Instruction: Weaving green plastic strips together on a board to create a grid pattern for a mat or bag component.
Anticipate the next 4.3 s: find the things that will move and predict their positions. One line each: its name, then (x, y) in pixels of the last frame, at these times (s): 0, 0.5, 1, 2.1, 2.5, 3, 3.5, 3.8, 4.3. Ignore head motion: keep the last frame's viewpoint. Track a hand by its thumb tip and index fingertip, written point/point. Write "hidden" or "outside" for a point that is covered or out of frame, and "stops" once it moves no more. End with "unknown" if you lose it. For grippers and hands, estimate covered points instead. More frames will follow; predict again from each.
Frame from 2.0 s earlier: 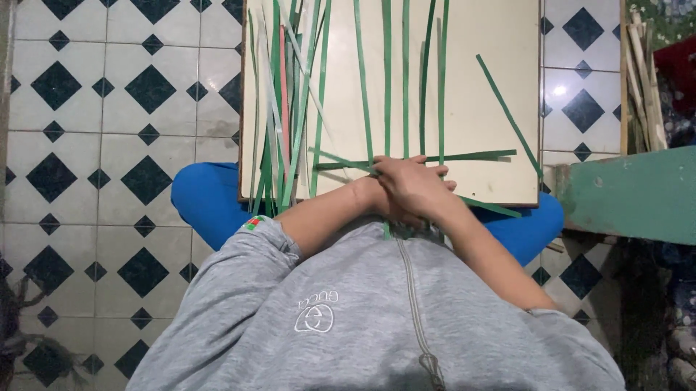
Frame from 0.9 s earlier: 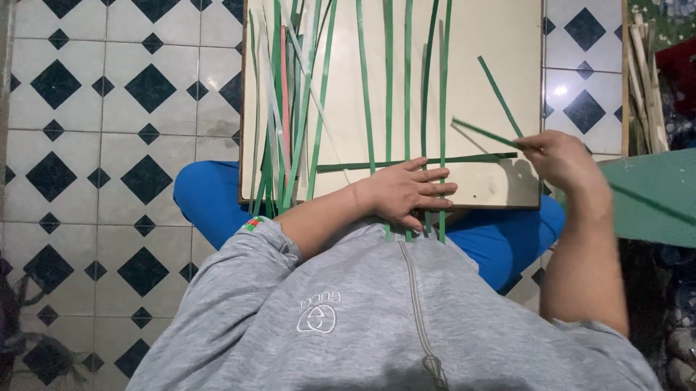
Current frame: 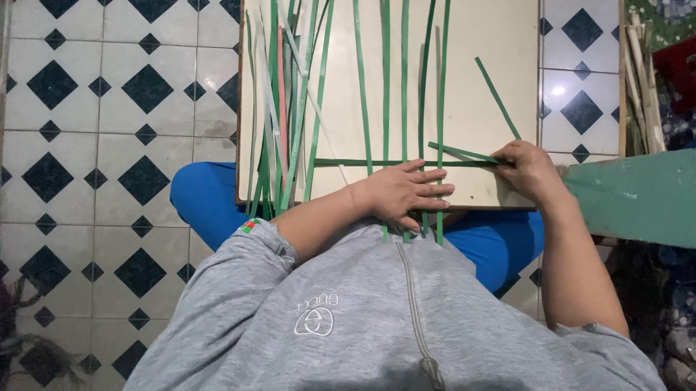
green plastic strip: (535, 168) (560, 163) (416, 153) (586, 150) (578, 143) (569, 135) (517, 145) (524, 149) (519, 152)
right hand: (495, 168)/(493, 158) (520, 147)/(521, 138) (391, 160)/(379, 154) (514, 140)/(531, 153) (506, 141)/(524, 150) (491, 129)/(504, 145) (464, 143)/(469, 146) (473, 148)/(474, 145) (419, 141)/(419, 137)

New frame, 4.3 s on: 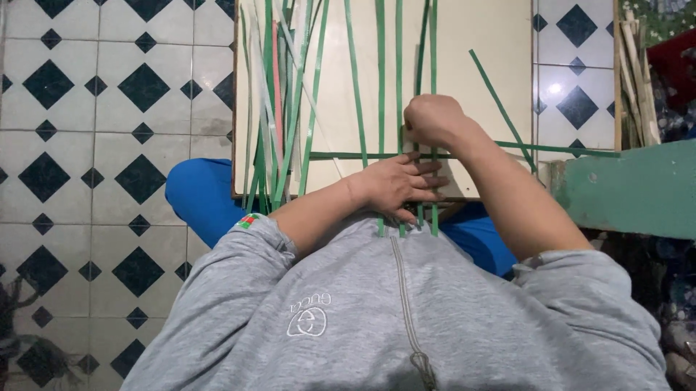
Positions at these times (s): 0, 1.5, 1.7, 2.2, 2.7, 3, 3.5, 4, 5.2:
green plastic strip: (511, 144) (476, 127) (480, 122) (478, 130) (465, 142) (457, 132) (447, 121) (398, 123) (407, 151)
left hand: (413, 225)/(444, 198) (414, 225)/(446, 198) (416, 225)/(447, 197) (416, 226)/(447, 198) (416, 227)/(448, 198) (416, 226)/(447, 197) (415, 229)/(447, 201) (430, 221)/(438, 171) (419, 228)/(416, 200)
right hand: (412, 135)/(412, 131) (484, 131)/(475, 118) (473, 125)/(472, 120) (473, 133)/(464, 126) (429, 132)/(424, 121) (377, 135)/(371, 127) (377, 140)/(367, 129) (316, 138)/(310, 128) (402, 146)/(391, 151)

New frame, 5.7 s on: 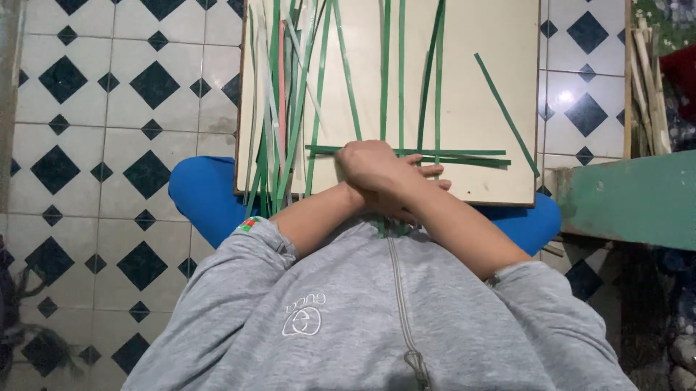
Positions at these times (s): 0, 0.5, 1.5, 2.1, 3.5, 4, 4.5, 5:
green plastic strip: (352, 98) (352, 98) (352, 98) (352, 98) (352, 98) (352, 98) (368, 101) (366, 98)
left hand: (416, 230)/(440, 177) (418, 222)/(438, 189) (412, 226)/(444, 203) (414, 226)/(444, 204) (412, 225)/(445, 206) (413, 228)/(447, 208) (417, 227)/(451, 207) (422, 231)/(399, 208)
right hand: (354, 227)/(344, 199) (350, 182)/(342, 171) (453, 171)/(447, 151) (462, 142)/(450, 138) (464, 163)/(459, 150) (438, 137)/(431, 127) (362, 138)/(358, 108) (356, 148)/(357, 116)

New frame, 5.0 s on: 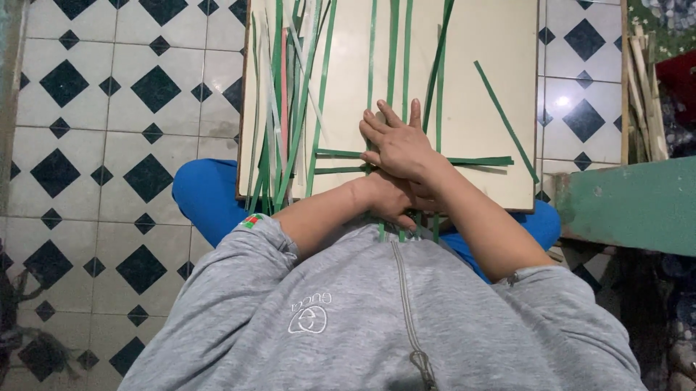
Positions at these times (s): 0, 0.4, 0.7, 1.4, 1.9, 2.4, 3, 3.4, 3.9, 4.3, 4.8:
left hand: (423, 235)/(401, 212) (422, 233)/(404, 209) (419, 238)/(405, 213) (424, 240)/(420, 211) (418, 233)/(445, 210) stops
right hand: (358, 152)/(359, 121) (356, 157)/(356, 122) (365, 142)/(359, 109) (372, 145)/(379, 117) (395, 129)/(412, 92) (402, 144)/(413, 113) (429, 136)/(432, 110) (444, 145)/(443, 119) (469, 160)/(458, 157) stops

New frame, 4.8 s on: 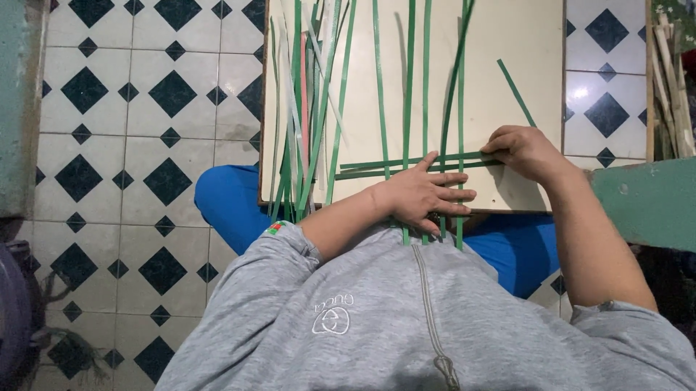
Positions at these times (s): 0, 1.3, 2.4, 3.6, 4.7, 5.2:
green plastic strip: (321, 102) (307, 111) hidden (549, 145) (555, 142) (552, 148)
left hand: (439, 235)/(470, 213) (443, 240)/(452, 210) (437, 232)/(468, 206) stops
right hand: (492, 157)/(483, 152) (331, 137)/(320, 131) outside/(694, 46) (496, 149)/(494, 138) (469, 131)/(465, 122) (492, 144)/(488, 136)

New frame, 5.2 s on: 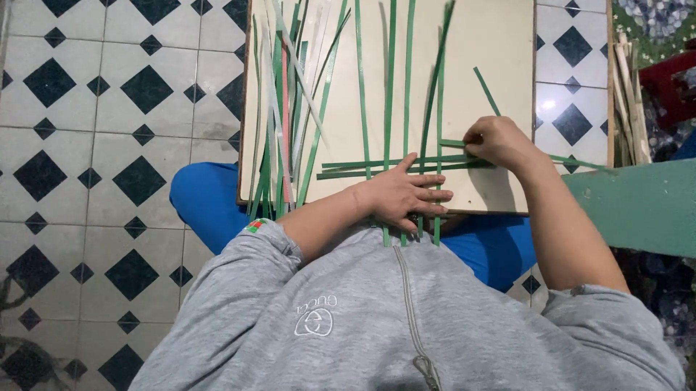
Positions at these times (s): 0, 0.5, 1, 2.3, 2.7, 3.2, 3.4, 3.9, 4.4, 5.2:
green plastic strip: (524, 153) (529, 147) (515, 149) (508, 170) (503, 162) (492, 157) (496, 159) (491, 145) (492, 138) (472, 112)
right hand: (468, 149)/(465, 141) (472, 150)/(467, 144) (435, 151)/(430, 139) (422, 127)/(422, 109) (416, 133)/(413, 121) (412, 145)/(413, 142) (401, 144)/(399, 134) (400, 151)/(396, 139) (401, 148)/(398, 135) (388, 133)/(385, 126)

